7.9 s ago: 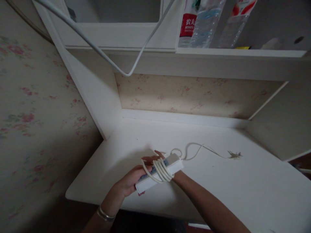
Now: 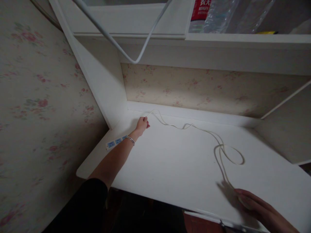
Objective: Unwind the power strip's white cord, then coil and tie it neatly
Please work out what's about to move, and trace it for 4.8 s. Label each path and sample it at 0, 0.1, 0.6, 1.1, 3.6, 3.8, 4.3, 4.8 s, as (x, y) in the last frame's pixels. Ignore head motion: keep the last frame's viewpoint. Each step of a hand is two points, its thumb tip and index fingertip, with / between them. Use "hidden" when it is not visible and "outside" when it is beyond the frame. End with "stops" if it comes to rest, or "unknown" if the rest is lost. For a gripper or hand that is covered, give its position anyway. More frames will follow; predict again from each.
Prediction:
white power strip with cord: (118, 142) (119, 143) (119, 142) (117, 143) (112, 147) (112, 147) (112, 146) (112, 137)
left hand: (147, 117)/(148, 121) (151, 119)/(151, 122) (152, 133)/(152, 131) unknown
right hand: (244, 196)/(235, 191) (231, 188)/(221, 186) (175, 171)/(174, 165) (147, 125)/(148, 128) (222, 148)/(225, 151) (183, 142)/(182, 140) (173, 138)/(172, 139) (192, 134)/(191, 134)

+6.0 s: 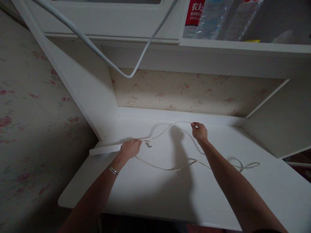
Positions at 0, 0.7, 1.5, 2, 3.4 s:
white power strip with cord: (107, 150) (110, 151) (102, 158) (102, 156) (101, 154)
left hand: (141, 142)/(140, 144) (144, 142)/(143, 149) (141, 140)/(136, 145) (141, 141)/(145, 138) (138, 132)/(140, 137)
right hand: (192, 123)/(192, 124) (155, 142)/(155, 143) (191, 142)/(189, 145) (192, 160)/(184, 152) unknown

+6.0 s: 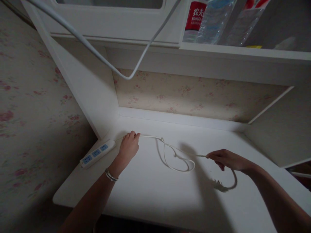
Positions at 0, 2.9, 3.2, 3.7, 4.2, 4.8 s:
left hand: (135, 140)/(139, 135) (164, 143)/(165, 148) (168, 152)/(169, 156) (146, 148)/(149, 142) (135, 152)/(136, 153) (157, 161)/(161, 166)
right hand: (207, 156)/(209, 165) (270, 165)/(255, 152) (227, 174)/(228, 168) (225, 162)/(230, 174) unknown

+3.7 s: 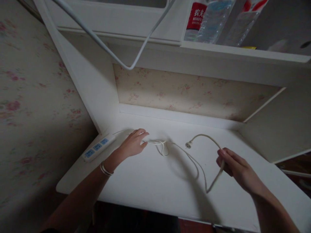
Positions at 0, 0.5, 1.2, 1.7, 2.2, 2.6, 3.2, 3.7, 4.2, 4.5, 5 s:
left hand: (146, 141)/(149, 135) (135, 145)/(136, 146) (156, 154)/(160, 158) (153, 152)/(157, 151) (154, 154)/(156, 152) (149, 150)/(151, 148) (146, 148)/(147, 148) (147, 151)/(150, 151) (149, 151)/(152, 151) (149, 150)/(151, 146) (156, 143)/(156, 143)

